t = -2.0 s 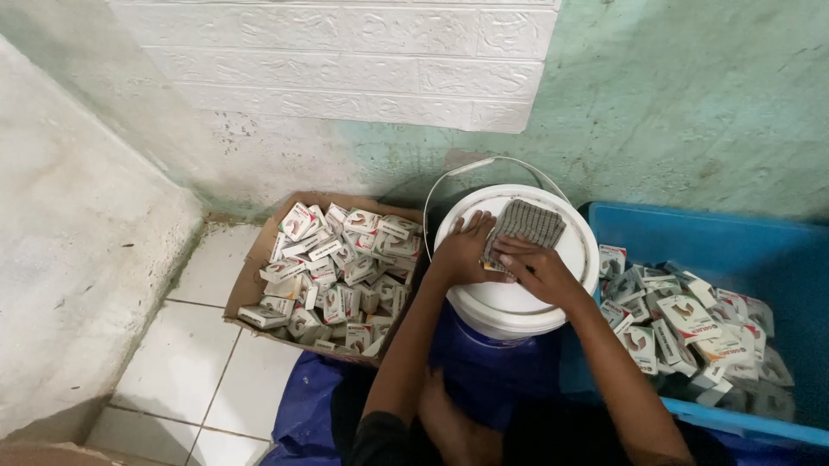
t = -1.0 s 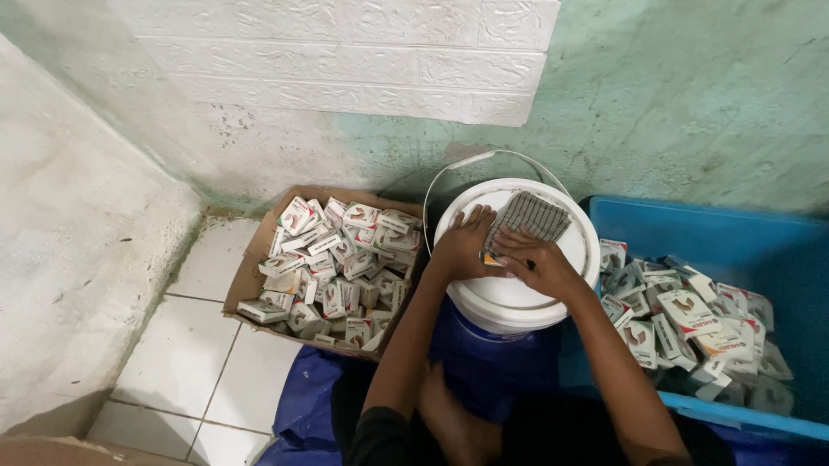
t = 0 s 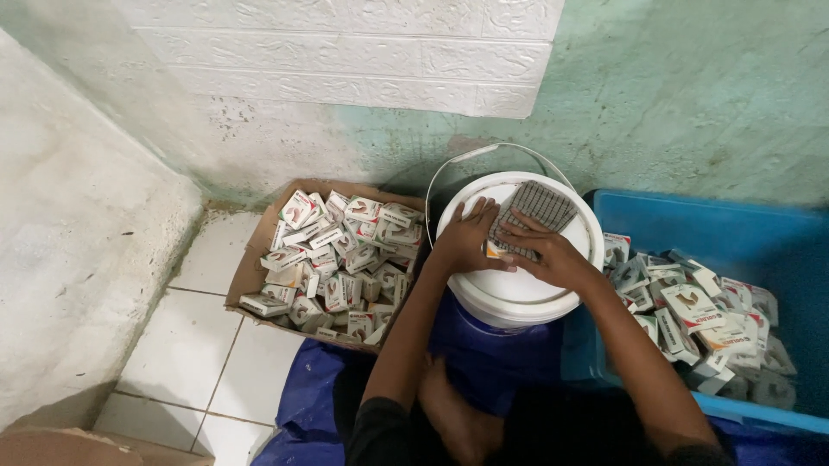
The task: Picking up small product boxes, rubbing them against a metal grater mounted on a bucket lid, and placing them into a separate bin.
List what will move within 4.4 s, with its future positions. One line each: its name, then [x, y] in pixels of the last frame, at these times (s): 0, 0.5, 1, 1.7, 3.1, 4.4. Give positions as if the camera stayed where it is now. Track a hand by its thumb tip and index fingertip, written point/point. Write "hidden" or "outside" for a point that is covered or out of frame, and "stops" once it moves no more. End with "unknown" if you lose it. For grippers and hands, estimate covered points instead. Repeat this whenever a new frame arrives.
grey checked cloth: [534, 217] [533, 217] [530, 218] [537, 237] [542, 240] [544, 238]
right hand: [506, 258]/[495, 239] [506, 254]/[498, 242] [504, 254]/[497, 241] [516, 244]/[511, 231] [508, 255]/[499, 239] [506, 251]/[500, 236]

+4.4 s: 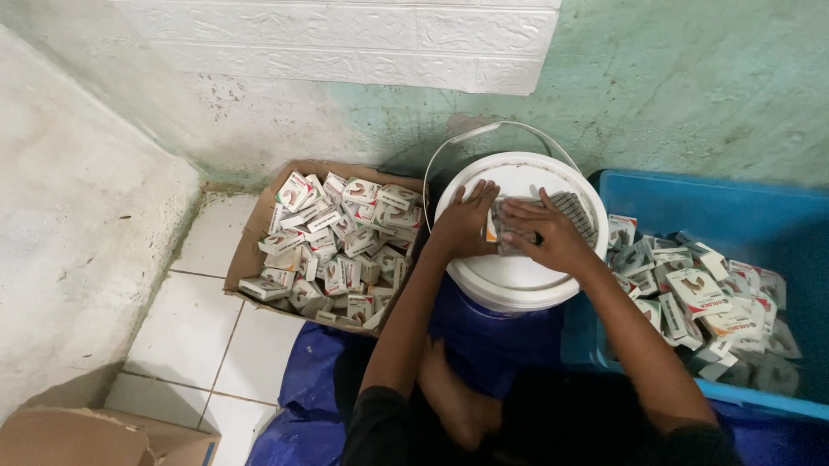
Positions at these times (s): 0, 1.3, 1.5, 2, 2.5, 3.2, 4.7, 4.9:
right hand: [504, 237]/[499, 221] [494, 255]/[498, 213] [497, 251]/[498, 217] stops

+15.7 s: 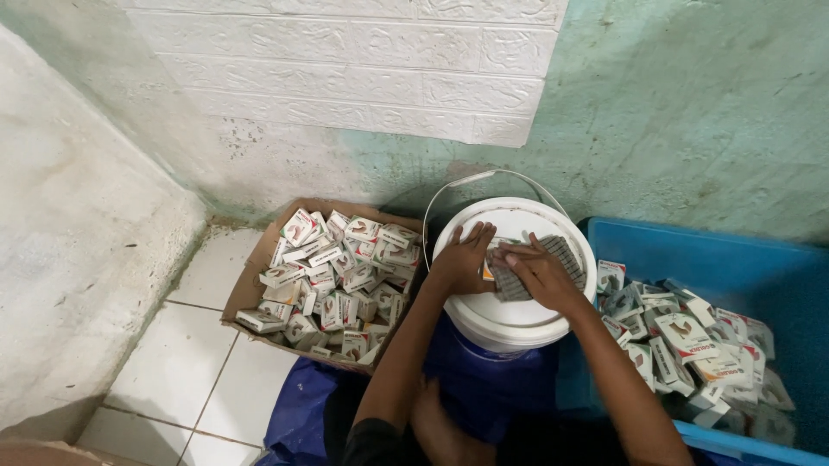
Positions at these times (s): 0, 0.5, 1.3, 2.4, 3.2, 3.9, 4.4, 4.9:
right hand: [508, 258]/[497, 267] [509, 257]/[498, 266] [496, 270]/[489, 256] [485, 284]/[489, 251] [490, 281]/[489, 265] [491, 271]/[491, 251] [492, 281]/[489, 268] [487, 284]/[493, 258]

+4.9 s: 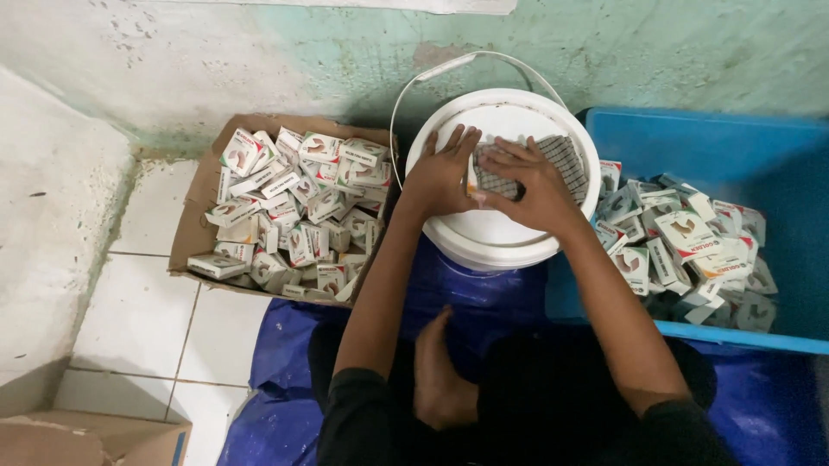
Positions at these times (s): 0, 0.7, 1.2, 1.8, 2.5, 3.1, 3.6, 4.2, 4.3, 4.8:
right hand: [473, 199]/[479, 166] [478, 204]/[477, 184] [476, 189]/[478, 162] [477, 195]/[478, 169] [473, 192]/[478, 157] [474, 199]/[477, 170] [472, 206]/[475, 173] [478, 185]/[481, 154] [475, 197]/[473, 176] [488, 171]/[481, 160]

